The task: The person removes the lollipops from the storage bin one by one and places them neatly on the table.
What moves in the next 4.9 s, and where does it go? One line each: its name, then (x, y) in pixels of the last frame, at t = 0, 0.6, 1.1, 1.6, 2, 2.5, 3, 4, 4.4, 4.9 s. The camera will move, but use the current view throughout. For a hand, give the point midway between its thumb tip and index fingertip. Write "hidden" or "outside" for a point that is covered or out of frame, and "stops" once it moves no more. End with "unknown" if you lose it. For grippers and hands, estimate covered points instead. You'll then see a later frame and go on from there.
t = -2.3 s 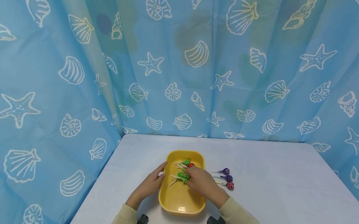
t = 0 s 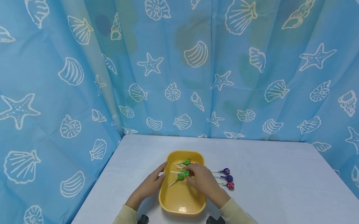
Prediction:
green lollipop: (186, 174) (190, 173) (196, 172) (204, 172) (213, 173) (224, 178) (229, 184) (230, 192) stops
right hand: (188, 171) (193, 171) (198, 170) (207, 170) (214, 171) (225, 175) (230, 181) (231, 189) stops

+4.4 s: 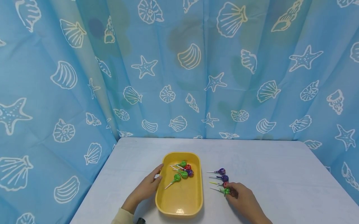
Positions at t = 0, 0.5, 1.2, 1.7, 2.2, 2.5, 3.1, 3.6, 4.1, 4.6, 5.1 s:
right hand: (227, 188) (228, 187) (221, 183) (213, 179) (204, 175) (198, 173) (191, 173) (186, 172) stops

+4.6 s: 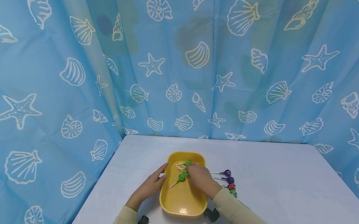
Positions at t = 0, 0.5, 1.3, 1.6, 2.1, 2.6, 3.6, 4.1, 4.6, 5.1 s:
green lollipop: (187, 174) (186, 173) (185, 173) (186, 172) (190, 172) (193, 173) (203, 176) (213, 180) (221, 183) (228, 189)
right hand: (191, 172) (191, 172) (189, 172) (189, 171) (192, 171) (195, 172) (204, 175) (214, 178) (222, 181) (228, 186)

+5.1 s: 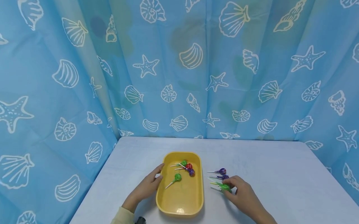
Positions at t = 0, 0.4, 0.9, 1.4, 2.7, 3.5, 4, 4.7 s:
green lollipop: (223, 187) (226, 193) (226, 198) (226, 199) hidden hidden hidden hidden
right hand: (223, 184) (226, 190) (226, 195) (226, 197) (219, 185) (205, 178) (197, 177) (189, 175)

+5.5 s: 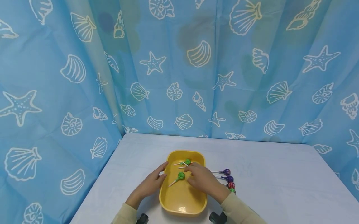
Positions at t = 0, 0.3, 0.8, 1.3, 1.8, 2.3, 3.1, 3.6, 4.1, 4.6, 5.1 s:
green lollipop: (181, 177) (181, 177) (180, 177) (181, 179) (182, 178) (184, 177) (189, 176) (191, 176) (196, 175) (201, 177) (209, 179)
right hand: (189, 174) (187, 174) (184, 174) (184, 177) (185, 177) (185, 176) (191, 174) (193, 173) (198, 173) (203, 174) (209, 177)

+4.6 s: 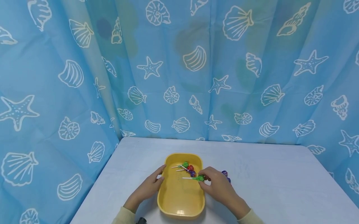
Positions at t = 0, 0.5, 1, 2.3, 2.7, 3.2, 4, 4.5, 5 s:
green lollipop: (199, 179) (206, 181) (215, 183) (228, 197) (227, 202) (227, 205) (227, 207) stops
right hand: (201, 176) (207, 178) (215, 181) (227, 194) (226, 200) (226, 203) (226, 206) (227, 204) (223, 196)

